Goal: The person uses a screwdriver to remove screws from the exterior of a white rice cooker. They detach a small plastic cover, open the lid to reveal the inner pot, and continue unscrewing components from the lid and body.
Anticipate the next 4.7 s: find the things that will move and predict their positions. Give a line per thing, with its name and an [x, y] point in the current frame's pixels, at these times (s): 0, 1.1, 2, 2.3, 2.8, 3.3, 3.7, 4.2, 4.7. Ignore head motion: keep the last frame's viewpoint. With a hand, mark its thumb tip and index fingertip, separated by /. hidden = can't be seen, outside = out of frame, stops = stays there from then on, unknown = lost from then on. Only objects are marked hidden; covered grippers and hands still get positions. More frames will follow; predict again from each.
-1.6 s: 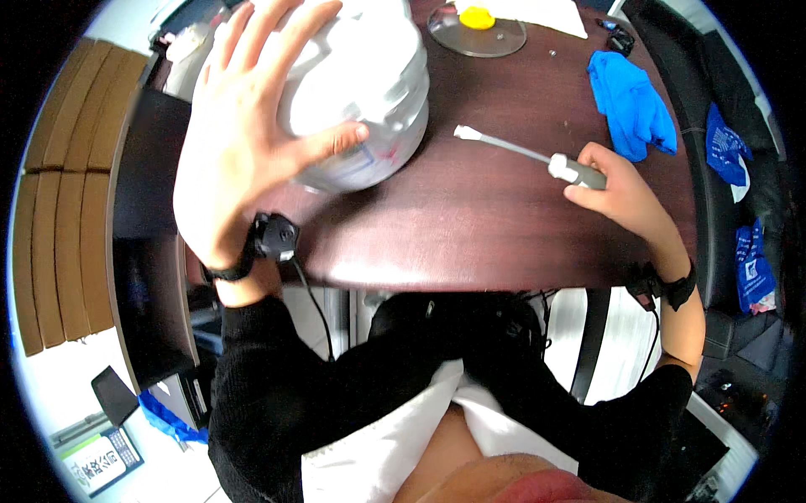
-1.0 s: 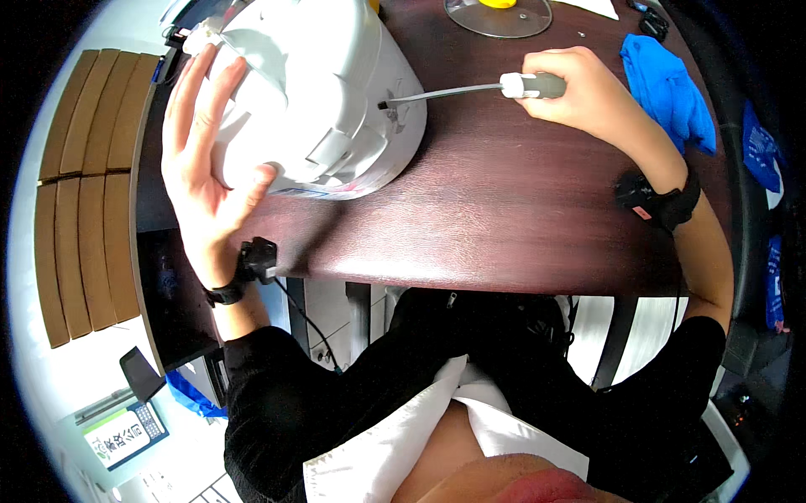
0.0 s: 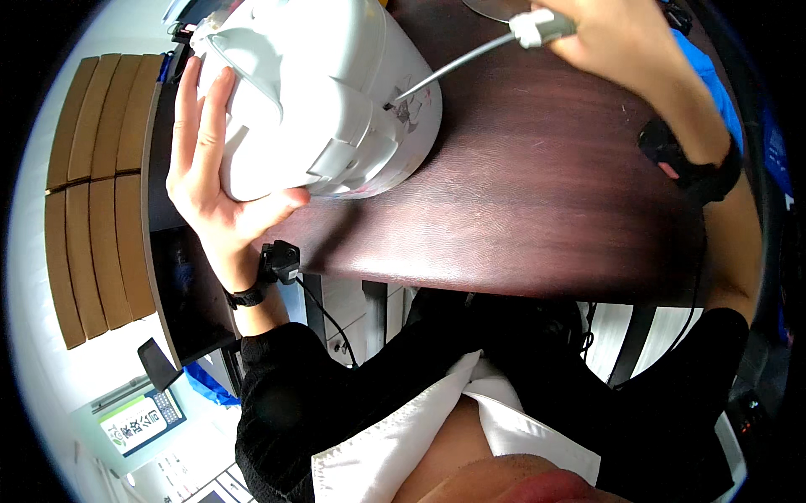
white rice cooker: [327, 96] [320, 114] [322, 114] [325, 112] [328, 112] [322, 112] [319, 121] stops
gray-handled flathead screwdriver: [514, 35] [494, 89] [492, 78] [488, 76] [480, 72] [430, 37] [473, 56] [495, 82] [449, 48]
right hand: [516, 29]/[519, 14] [509, 91]/[519, 84] [504, 79]/[538, 77] [503, 71]/[535, 70] [504, 62]/[528, 61] [460, 5]/outside [489, 42]/[518, 31] [511, 74]/[525, 61] [469, 34]/[494, 26]

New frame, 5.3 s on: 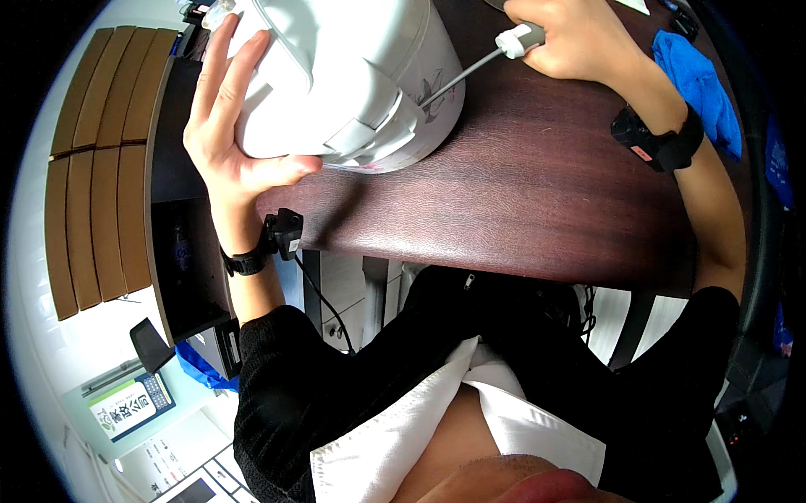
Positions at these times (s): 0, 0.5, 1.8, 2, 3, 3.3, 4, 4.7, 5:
white rice cooker: [348, 75] [348, 76] [347, 88] [347, 88] [341, 106] stops
gray-handled flathead screwdriver: [501, 49] [514, 65] [507, 93] [516, 104] [548, 104] [555, 106] [566, 107] [483, 143] [489, 119]
small white plastic hinge cover: [395, 130] [395, 130] [395, 130] [395, 130] [404, 160] [405, 162] [403, 163] [417, 159] [421, 153]
left hand: [330, 168]/[262, 34] [327, 166]/[262, 33] [394, 135]/[332, 77] [398, 141]/[333, 81] [388, 175]/[373, 175] [395, 185]/[362, 171] [382, 180]/[359, 164] [386, 188]/[344, 172] [378, 174]/[357, 162]
right hand: [514, 32]/[542, 29] [528, 57]/[535, 42] [517, 94]/[527, 88] [530, 112]/[532, 100] [559, 115]/[576, 103] [563, 115]/[581, 102] [566, 112]/[577, 101] [449, 160]/[444, 123] [444, 146]/[452, 119]

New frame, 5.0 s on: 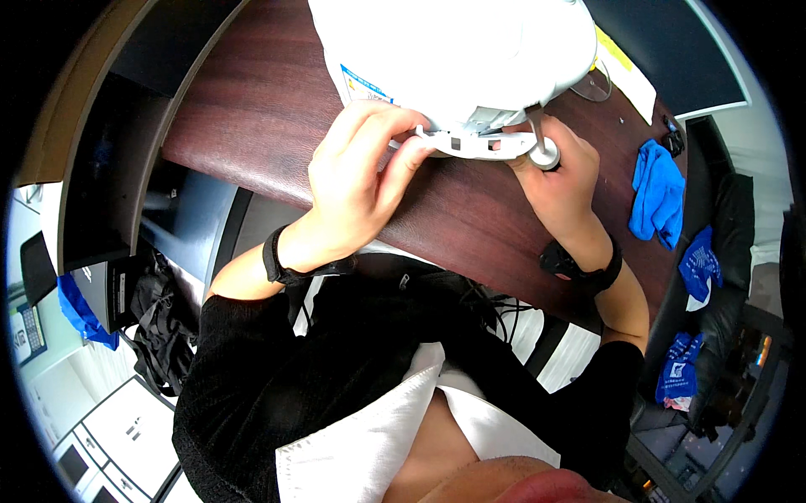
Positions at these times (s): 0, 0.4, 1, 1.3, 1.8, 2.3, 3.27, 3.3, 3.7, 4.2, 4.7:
white rice cooker: [451, 60] [451, 60] [451, 60] [451, 60] [451, 60] [472, 60] [489, 60] [491, 60] [505, 71] [481, 78] [439, 79]
gray-handled flathead screwdriver: [543, 148] [547, 139] [538, 157] [542, 142] [553, 160] [567, 148] [524, 162] [525, 161] [616, 162] [589, 159] [581, 149]
small white plastic hinge cover: [476, 145] [480, 137] [475, 157] [477, 144] [478, 149] [483, 127] [506, 146] [506, 145] [508, 159] [510, 176] [461, 205]
left hand: [429, 143]/[422, 121] [430, 136]/[419, 120] [430, 146]/[424, 129] [427, 134]/[421, 122] [425, 159]/[413, 121] [396, 113]/[427, 54] [425, 104]/[448, 104] [428, 103]/[452, 102] [474, 86]/[530, 62] [489, 107]/[520, 54] [417, 264]/[446, 223]
right hand: [490, 149]/[510, 131] [491, 142]/[509, 126] [489, 155]/[500, 132] [489, 147]/[504, 129] [496, 171]/[515, 131] [506, 144]/[532, 127] [490, 155]/[521, 126] [491, 153]/[523, 124] [575, 145]/[583, 152] [576, 158]/[577, 166] [579, 163]/[590, 150]

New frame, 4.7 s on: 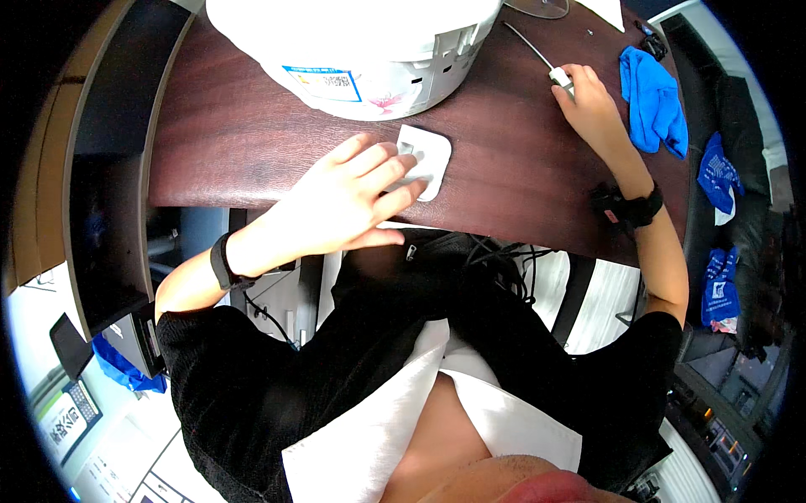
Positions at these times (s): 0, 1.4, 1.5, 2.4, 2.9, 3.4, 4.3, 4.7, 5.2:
white rice cooker: [363, 44] [380, 14] [387, 14] [389, 12] [417, 19] [429, 21] [397, 30] [374, 47] [353, 71]
small white plastic hinge cover: [424, 161] [594, 61] stops
left hand: [402, 234]/[418, 184] [378, 52]/outside [403, 55]/outside outside unknown
right hand: [556, 86]/[564, 70] [580, 89]/[589, 68] [560, 97]/[575, 73] [558, 88]/[576, 58] outside outside unknown

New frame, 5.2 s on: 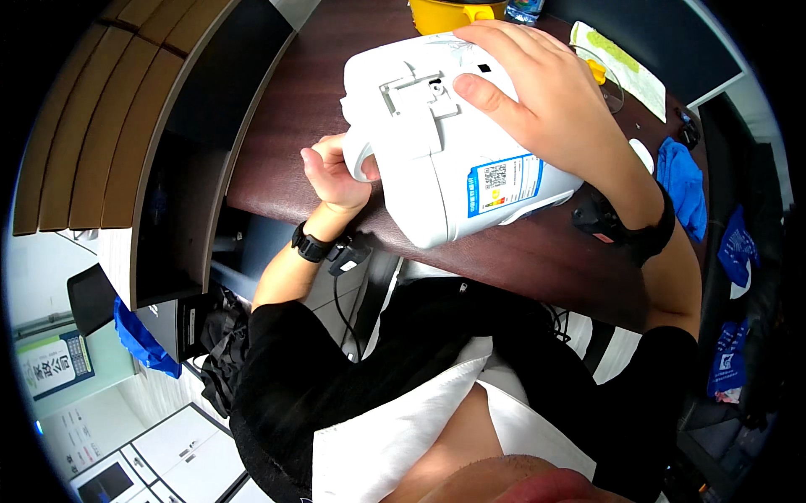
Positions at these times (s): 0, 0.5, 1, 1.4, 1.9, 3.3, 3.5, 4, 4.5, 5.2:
white rice cooker: [456, 141] [438, 155] [438, 161] [500, 163] [531, 202] [560, 123] [574, 137] [585, 145] [596, 160] [568, 135]
gray-handled flathead screwdriver: [616, 182] [616, 182] [616, 182] [616, 182] [616, 182] [616, 182] [616, 182] [619, 191] [687, 196] [552, 168]
left hand: [288, 149]/[374, 163] [259, 170]/[332, 170] [275, 156]/[297, 175] [253, 79]/[252, 105] [210, 129]/[202, 119] [278, 79]/[222, 50] [298, 79]/[230, 44] [291, 122]/[238, 69] [405, 176]/[258, 73] [334, 103]/[246, 35]
right hand: [464, 89]/[465, 37] [464, 102]/[451, 54] [464, 134]/[477, 63] [525, 240]/[552, 161] [547, 154]/[515, 53] [537, 208]/[534, 168] [570, 234]/[559, 199] [612, 193]/[624, 167] [687, 209]/[681, 212] [594, 205]/[599, 182]

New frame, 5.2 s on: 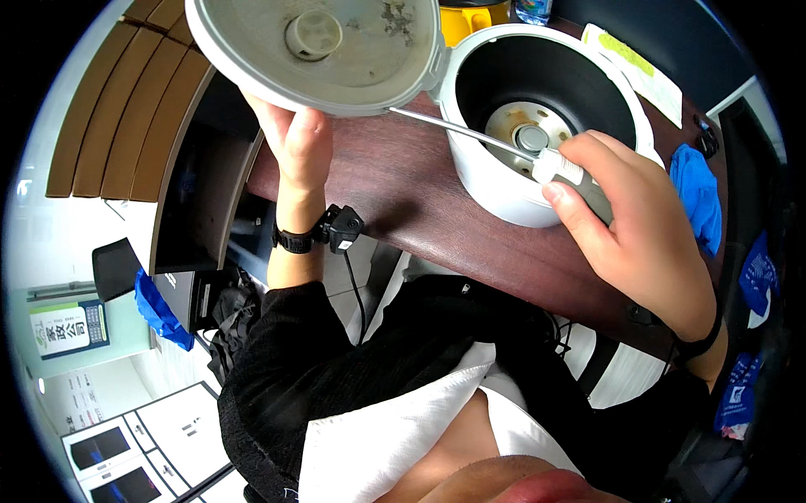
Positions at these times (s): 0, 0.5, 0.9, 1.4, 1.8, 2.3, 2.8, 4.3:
white rice cooker: [542, 123] [539, 123] [542, 120] [524, 114] [540, 120] [578, 131] [595, 127] [614, 129]
gray-handled flathead screwdriver: [536, 161] [552, 141] [541, 154] [572, 184] [637, 233] [652, 242] [653, 236] [658, 224]
left hand: [309, 101]/[249, 45] [340, 122]/[255, 56] [316, 117]/[260, 59] [359, 113]/[296, 22] [492, 125]/outside [484, 129]/[453, 15] [488, 130]/outside [521, 111]/outside
right hand: [560, 189]/[567, 166] [573, 172]/[581, 141] [566, 189]/[578, 155] [578, 218]/[593, 180] [634, 267]/[643, 245] [659, 276]/[639, 263] [673, 269]/[639, 258] [677, 245]/[637, 265]

